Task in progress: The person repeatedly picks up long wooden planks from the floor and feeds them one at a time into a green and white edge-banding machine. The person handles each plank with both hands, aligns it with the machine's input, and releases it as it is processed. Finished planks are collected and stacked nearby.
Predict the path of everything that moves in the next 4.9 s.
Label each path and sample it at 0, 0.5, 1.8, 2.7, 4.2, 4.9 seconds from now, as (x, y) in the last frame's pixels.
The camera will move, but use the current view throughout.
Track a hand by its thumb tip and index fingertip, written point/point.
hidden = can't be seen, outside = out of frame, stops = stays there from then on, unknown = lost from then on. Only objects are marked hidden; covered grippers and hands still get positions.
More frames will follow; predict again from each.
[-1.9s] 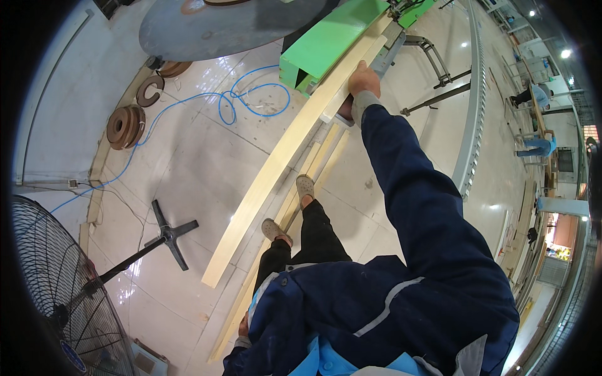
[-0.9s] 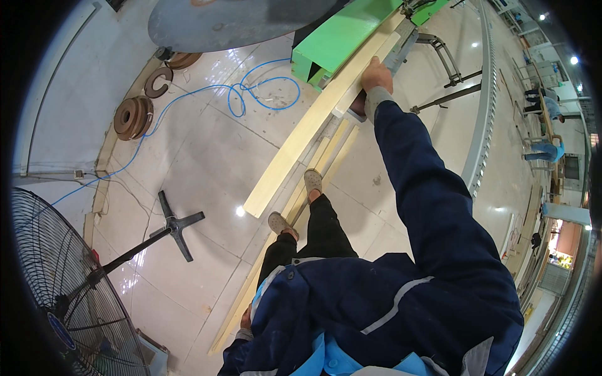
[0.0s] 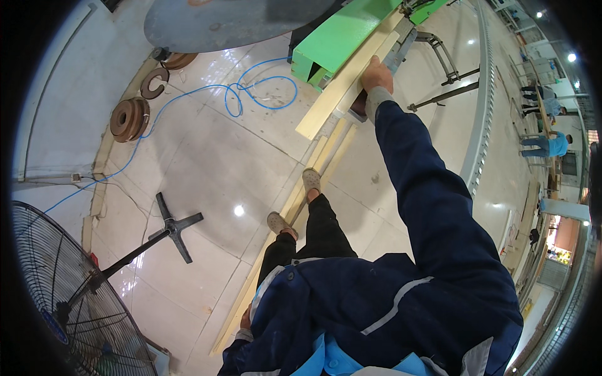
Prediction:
long pale wooden plank: (350, 73) (369, 53) hidden hidden hidden hidden
short whitish guide stick: (364, 75) (368, 76) (374, 240) (379, 264) (391, 178) (359, 115)
long pale wooden plank: (279, 216) (279, 216) (279, 216) (284, 230) (289, 175) (292, 141)
left hand: (258, 317)/(252, 306) (267, 322)/(262, 311) (281, 272)/(275, 270) (278, 252)/(271, 248) (235, 301)/(232, 302) (230, 261)/(217, 271)
right hand: (376, 56)/(377, 67) (378, 57)/(378, 67) (372, 249)/(377, 246) (375, 269)/(383, 268) (409, 167)/(403, 155) (380, 94)/(373, 93)

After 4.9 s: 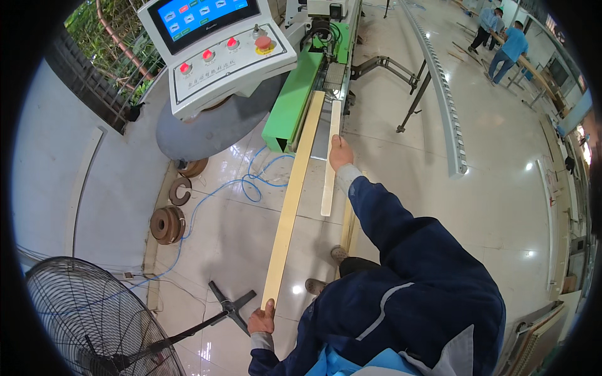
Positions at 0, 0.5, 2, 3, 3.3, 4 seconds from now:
short whitish guide stick: (331, 158) (314, 143) (318, 128) stops
long pale wooden plank: (292, 197) (297, 169) (304, 142) (306, 139) (303, 150) (300, 157)
left hand: (272, 301)/(267, 317) (269, 277)/(267, 297) (303, 213)/(284, 216) (294, 244)/(282, 240) (295, 248)/(279, 242) (294, 246)/(278, 243)
right hand: (335, 136)/(335, 137) (317, 129)/(317, 131) (320, 113)/(324, 117) stops

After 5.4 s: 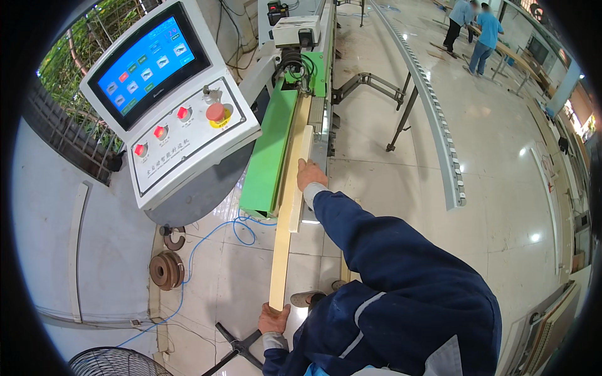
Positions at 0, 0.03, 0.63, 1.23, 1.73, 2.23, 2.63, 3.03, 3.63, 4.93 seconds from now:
long pale wooden plank: (286, 207) (286, 207) (285, 218) (284, 236) (285, 244) (289, 218) (289, 188) (292, 177) (295, 157) (299, 114)
left hand: (289, 305)/(274, 306) (289, 306)/(274, 307) (273, 327)/(272, 334) (272, 349)/(271, 356) (269, 351)/(271, 355) (309, 357)/(306, 356) (305, 351)/(304, 352) (292, 347)/(296, 347) (303, 350)/(302, 355) (331, 363)/(329, 363)

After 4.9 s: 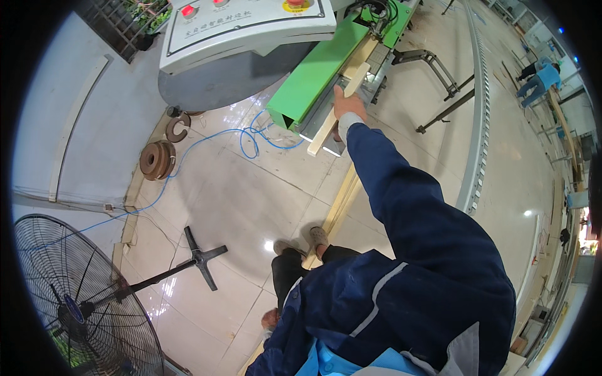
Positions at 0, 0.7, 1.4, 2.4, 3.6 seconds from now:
short whitish guide stick: (338, 109) (398, 269) hidden (397, 277) (332, 119)
long pale wooden plank: hidden (309, 254) (313, 256) (340, 228) (301, 146)
left hand: (280, 310)/(278, 309) (273, 290)/(272, 293) (308, 271)/(302, 267) (282, 335)/(280, 336) (235, 261)/(228, 276)
right hand: (341, 89)/(353, 99) (394, 269)/(401, 261) (403, 323)/(411, 322) (402, 266)/(404, 264) (341, 101)/(346, 106)

